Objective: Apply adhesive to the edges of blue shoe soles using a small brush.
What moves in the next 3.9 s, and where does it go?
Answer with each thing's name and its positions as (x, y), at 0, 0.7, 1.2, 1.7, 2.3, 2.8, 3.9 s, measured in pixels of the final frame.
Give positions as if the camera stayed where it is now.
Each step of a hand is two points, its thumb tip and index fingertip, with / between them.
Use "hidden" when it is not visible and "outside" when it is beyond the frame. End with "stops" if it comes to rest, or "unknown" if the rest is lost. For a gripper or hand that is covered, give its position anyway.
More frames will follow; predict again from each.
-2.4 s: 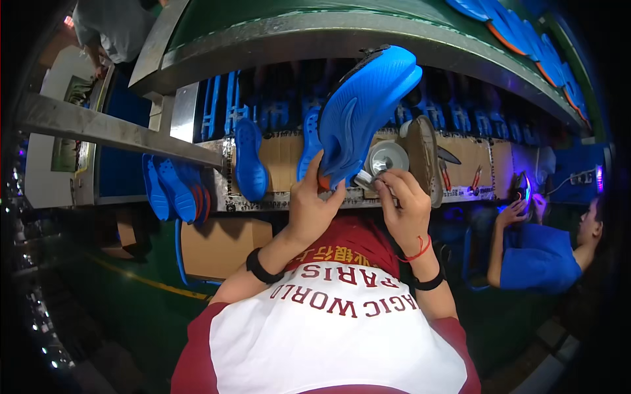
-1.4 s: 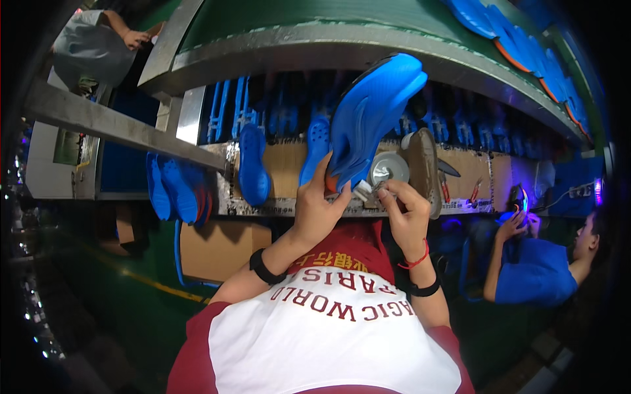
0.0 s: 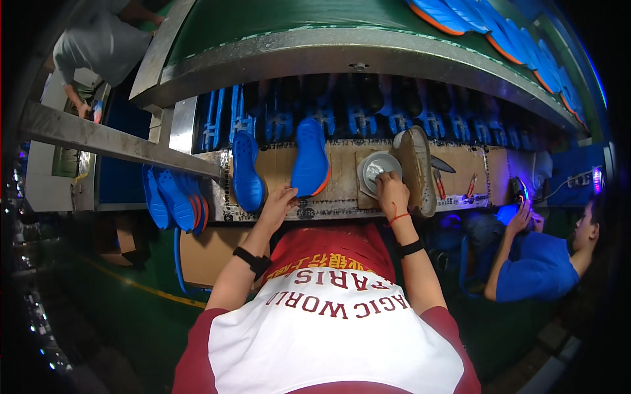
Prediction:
small white brush: (376, 174) (362, 190) (349, 190) (351, 185) (355, 183) (401, 178) (342, 198)
blue shoe sole: (310, 160) (315, 115) (340, 114) (338, 115) (336, 97) outside outside
left hand: (296, 192)/(296, 186) (320, 183)/(311, 158) (327, 188)/(316, 156) (326, 189)/(313, 156) (331, 176)/(318, 143) outside (200, 237)/(202, 232)
right hand: (379, 180)/(380, 180) (380, 189)/(381, 185) (366, 192)/(368, 187) (368, 188)/(370, 183) (375, 186)/(376, 180) (420, 186)/(419, 181) (356, 196)/(356, 193)

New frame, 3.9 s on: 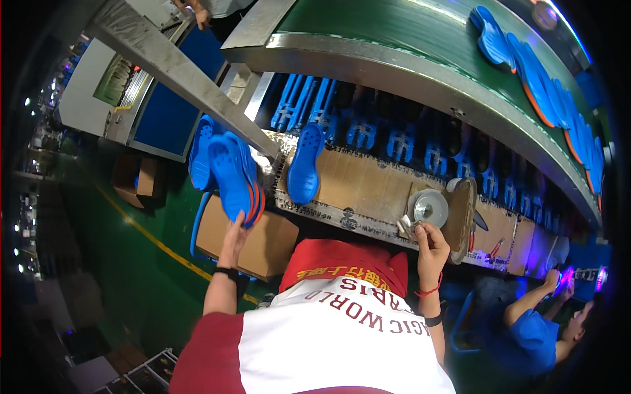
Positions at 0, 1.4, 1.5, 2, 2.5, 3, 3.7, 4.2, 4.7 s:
blue shoe sole: (306, 164) (306, 164) (306, 164) (306, 164) (304, 166) (306, 173) (383, 175) (448, 153) (476, 123)
blue shoe sole: (231, 177) (379, 178) stops
left hand: (242, 212)/(243, 207) (290, 169)/(281, 152) (288, 173)/(281, 155) (285, 178)/(280, 170) (301, 161)/(318, 149) (305, 194)/(294, 163) (381, 204)/(368, 153) (433, 169)/(445, 128) (463, 130)/(466, 114)
right hand: (419, 229)/(419, 226) (416, 233)/(417, 231) (417, 234)/(417, 233) (410, 232)/(411, 229) (405, 231)/(406, 228) (409, 233)/(411, 231) (409, 237)/(410, 233) (418, 240)/(420, 238) (421, 237)/(422, 235)

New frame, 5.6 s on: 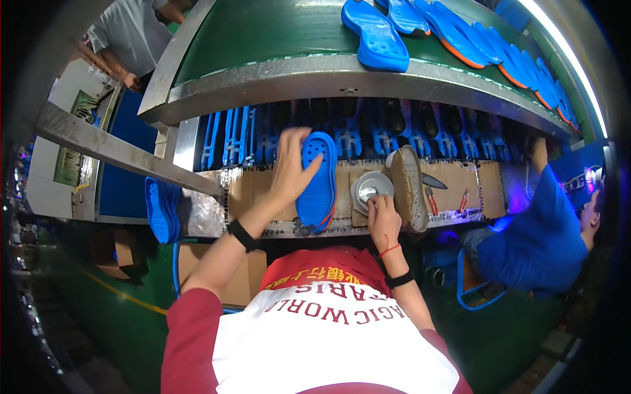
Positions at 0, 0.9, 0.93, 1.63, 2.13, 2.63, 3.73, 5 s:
small white brush: (369, 198) (372, 195) (372, 195) (345, 207) (345, 207) (351, 203) (371, 198) (325, 205)
blue shoe sole: (317, 181) (302, 174) (296, 173) (316, 138) (317, 138) (320, 137) (339, 9) (339, 9)
left hand: (319, 157)/(308, 133) (298, 217)/(298, 199) (299, 217)/(298, 198) (320, 206)/(309, 179) (322, 207)/(311, 178) (323, 206)/(312, 178) (232, 151)/(203, 146) (217, 228)/(206, 216)
right hand: (371, 204)/(373, 201) (376, 197)/(377, 195) (375, 198)/(377, 196) (362, 212)/(363, 207) (363, 209)/(364, 204) (369, 207)/(369, 202) (385, 206)/(386, 201) (335, 205)/(336, 201)

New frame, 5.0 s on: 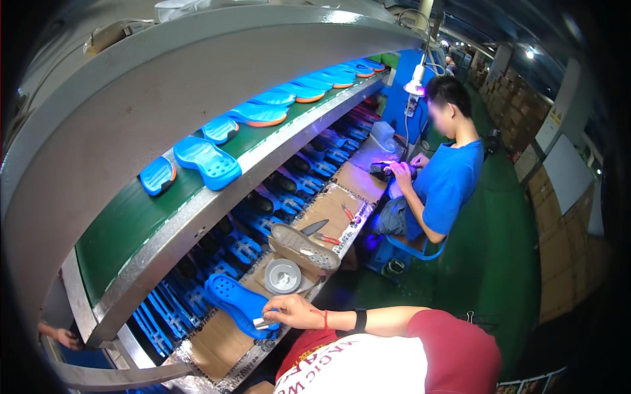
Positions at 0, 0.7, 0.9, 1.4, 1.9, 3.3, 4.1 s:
small white brush: (262, 322) (266, 319) (278, 315) (279, 314) (279, 314) (247, 329) (247, 322)
blue shoe sole: hidden (211, 369) (199, 355) (195, 356) (196, 357) (181, 303) (181, 303)
left hand: outside (251, 388)/(230, 386) (223, 374)/(216, 377) (204, 376)/(196, 377) (199, 376)/(189, 378) (232, 339)/(204, 334) (233, 338)/(208, 333)
right hand: (268, 316)/(266, 313) (273, 312)/(272, 310) (285, 308)/(283, 306) (285, 306)/(284, 303) (285, 305)/(284, 303) (259, 319)/(255, 316) (259, 312)/(255, 309)

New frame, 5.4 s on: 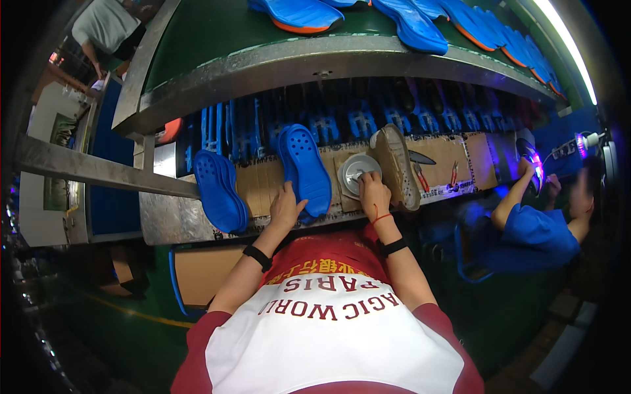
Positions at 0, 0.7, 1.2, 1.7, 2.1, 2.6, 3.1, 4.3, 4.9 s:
small white brush: (359, 177) (359, 177) (360, 178) (328, 196) (324, 195) (335, 189) (327, 197) (348, 193) (330, 198)
blue shoe sole: (307, 170) (270, 174) (267, 134) (286, 127) (293, 125) (298, 128) (301, 121) outside outside
blue shoe sole: (217, 192) (217, 192) (217, 192) (217, 192) (217, 192) (217, 192) (217, 192) (218, 187) (198, 192)
left hand: (303, 199)/(289, 183) (280, 217)/(271, 189) (294, 192)/(276, 166) (304, 195)/(288, 173) (304, 197)/(284, 165) (307, 198)/(286, 165) (309, 191)/(287, 158) (230, 195)/(190, 192) (214, 224)/(206, 213)
right hand: (361, 181)/(362, 179) (359, 183)/(361, 181) (374, 184)/(376, 180) (346, 200)/(347, 194) (344, 196)/(344, 190) (352, 191)/(352, 186) (349, 194)/(349, 189) (364, 194)/(365, 188) (345, 198)/(344, 194)

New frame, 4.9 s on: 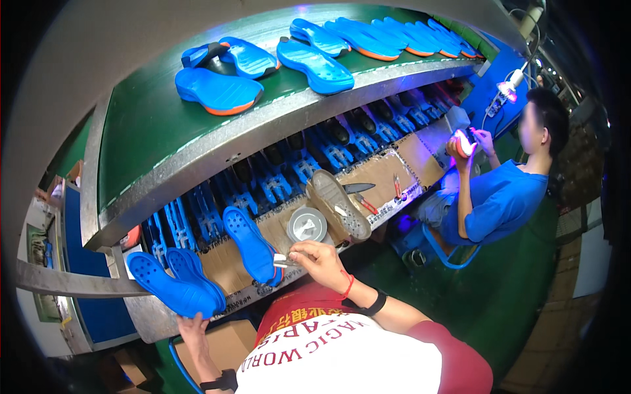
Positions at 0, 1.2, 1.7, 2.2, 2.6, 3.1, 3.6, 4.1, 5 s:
small white brush: (281, 260) (269, 259) (278, 253) (279, 252) (306, 238) (291, 245) (286, 254) (272, 266) (265, 261)
blue shoe sole: (173, 287) (209, 217) (219, 215) (215, 207) (180, 129) (187, 106) (187, 106) (187, 106) hidden
blue shoe sole: (251, 245) (251, 245) (251, 245) (251, 245) (251, 245) (251, 245) (245, 241) (207, 226) (226, 223)
left hand: (197, 311)/(187, 303) (250, 269)/(227, 255) (255, 269)/(233, 255) (252, 255)/(232, 240) (186, 153)/(182, 145) (223, 210)/(203, 195) (249, 275)/(242, 267) (245, 273)/(233, 261) (248, 272)/(229, 255)
right hand: (293, 255)/(292, 252) (285, 254)/(283, 249) (294, 248)/(292, 244) (298, 246)/(297, 240) (323, 235)/(321, 229) (306, 243)/(306, 237) (299, 250)/(298, 245) (289, 262)/(286, 256) (279, 257)/(277, 252)

